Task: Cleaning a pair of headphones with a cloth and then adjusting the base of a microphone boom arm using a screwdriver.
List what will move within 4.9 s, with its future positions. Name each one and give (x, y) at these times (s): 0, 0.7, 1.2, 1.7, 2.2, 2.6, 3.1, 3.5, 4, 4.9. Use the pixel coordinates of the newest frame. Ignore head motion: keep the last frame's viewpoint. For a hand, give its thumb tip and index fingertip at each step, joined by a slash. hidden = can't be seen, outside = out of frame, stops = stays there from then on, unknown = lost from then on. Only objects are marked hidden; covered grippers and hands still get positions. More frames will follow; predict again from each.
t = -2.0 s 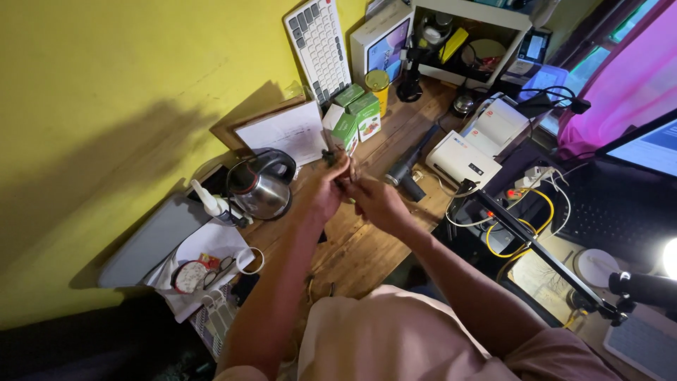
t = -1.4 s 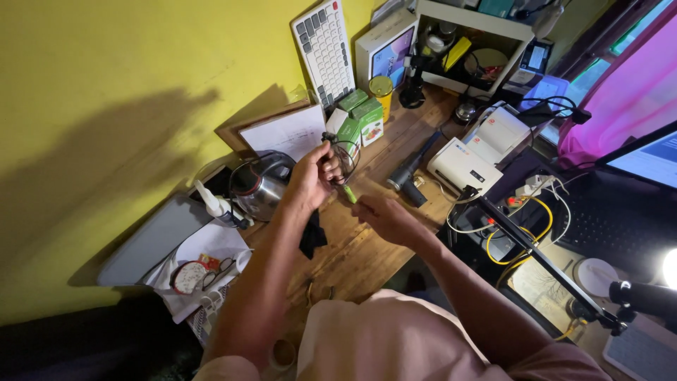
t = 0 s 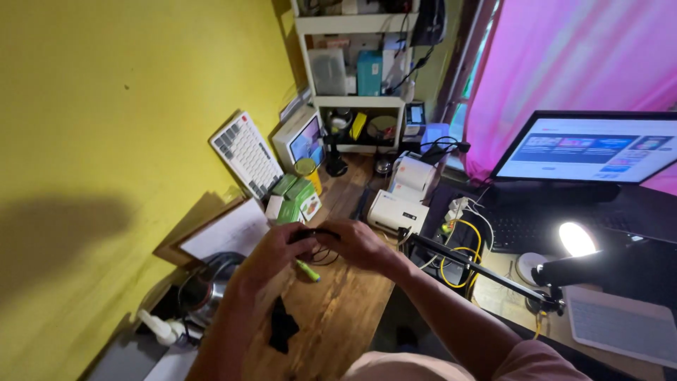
black wired earphones: (317, 246) (320, 234) (331, 198) (355, 139) (355, 153) (341, 167) (346, 170) (339, 186) stops
black drawstring pouch: (429, 23) (429, 23) (429, 23) (429, 23) outside outside outside outside outside outside
left hand: (313, 243)/(314, 244) (315, 222)/(313, 217) (318, 192)/(320, 187) (347, 128)/(350, 130) (351, 148)/(348, 139) (334, 164)/(331, 155) (337, 165)/(334, 158) (330, 182)/(326, 174) stops
right hand: (319, 243)/(318, 235) (316, 228)/(320, 218) (335, 187)/(337, 182) (358, 123)/(359, 121) outside outside outside outside outside outside

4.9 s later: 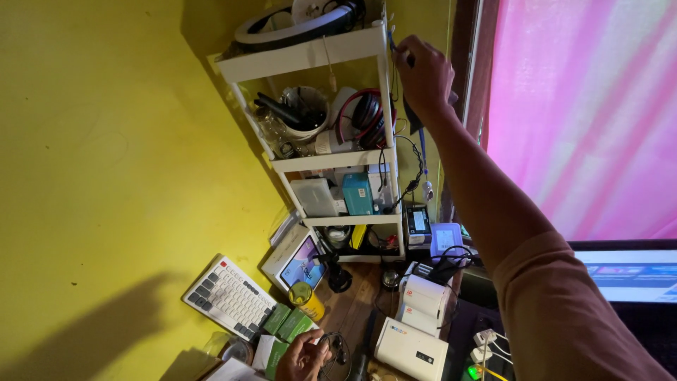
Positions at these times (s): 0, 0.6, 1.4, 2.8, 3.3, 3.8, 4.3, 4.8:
black wired earphones: (333, 350) (326, 361) outside outside outside outside outside outside
black drawstring pouch: (421, 110) (444, 144) outside outside outside outside outside outside
left hand: (324, 348)/(320, 334) (310, 355)/(309, 342) outside outside outside outside outside outside
right hand: (397, 50)/(402, 50) (473, 90)/(475, 99) (312, 362)/(298, 374) outside outside outside outside outside

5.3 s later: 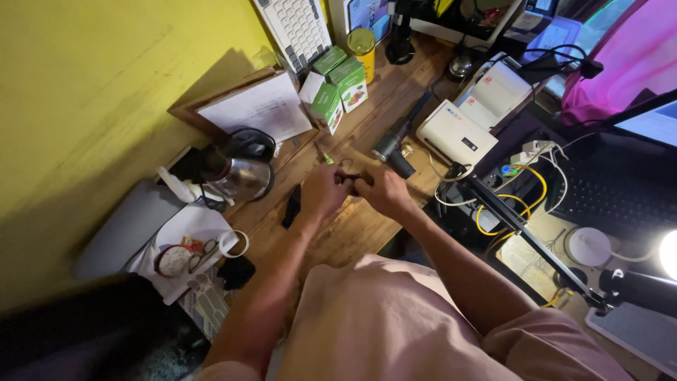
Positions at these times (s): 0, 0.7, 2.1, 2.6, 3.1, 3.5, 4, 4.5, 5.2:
black wired earphones: (345, 176) (335, 189) (282, 193) (296, 185) (323, 158) (328, 144) (331, 148) (317, 146) (310, 132)
black drawstring pouch: (353, 185) (349, 177) (351, 163) (357, 171) (347, 189) stops
left hand: (353, 185)/(341, 181) (336, 174)/(329, 176) (281, 182)/(285, 179) (288, 166)/(290, 158) (313, 138)/(320, 126) (321, 136)/(327, 126) (321, 143)/(322, 145) (264, 136)/(268, 143) (295, 124)/(307, 126)
right hand: (356, 183)/(363, 186) (363, 175)/(360, 169) (366, 170)/(356, 150) (361, 184)/(353, 172) (357, 170)/(349, 166) (356, 148)/(354, 148) (339, 159)/(333, 160) (375, 150)/(372, 154) (342, 130)/(347, 102)

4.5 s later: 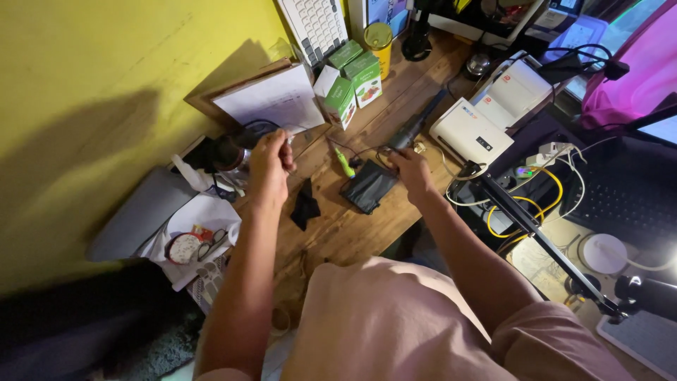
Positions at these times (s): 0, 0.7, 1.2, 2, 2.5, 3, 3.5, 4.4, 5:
black wired earphones: (336, 146) (335, 132) (348, 145) (353, 164) (350, 160) (351, 160) (351, 160) (352, 161) (345, 161)
left hand: (286, 134)/(289, 141) (320, 123)/(331, 126) (333, 179)/(343, 183) (335, 160)/(335, 144) (339, 167)/(333, 141) (347, 174)/(359, 165) (353, 182)/(360, 174) (356, 181)/(364, 183) (333, 168)/(345, 167)
right hand: (394, 152)/(390, 156) (364, 131)/(371, 103) (374, 111)/(370, 105) (352, 196)/(351, 188) (347, 187)/(345, 182) (352, 173)/(353, 171) (352, 169)/(358, 171) (355, 168)/(360, 168) (360, 170)/(361, 169)

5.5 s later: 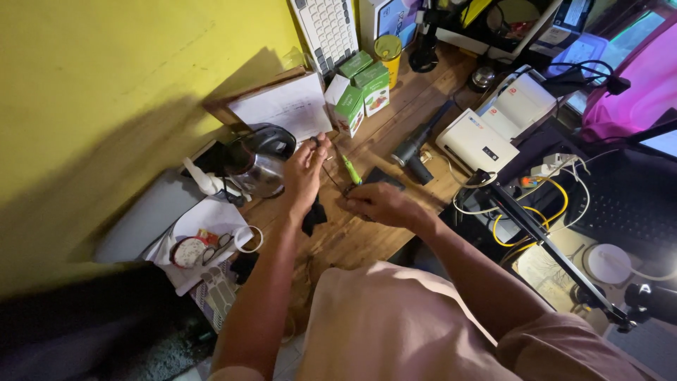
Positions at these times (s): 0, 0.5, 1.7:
black wired earphones: (334, 178) (350, 172) (337, 163)
left hand: (321, 145)/(325, 137) (341, 173)/(356, 181) (313, 134)/(325, 132)
right hand: (350, 204)/(349, 202) (353, 161)/(355, 161) (357, 177)/(348, 180)

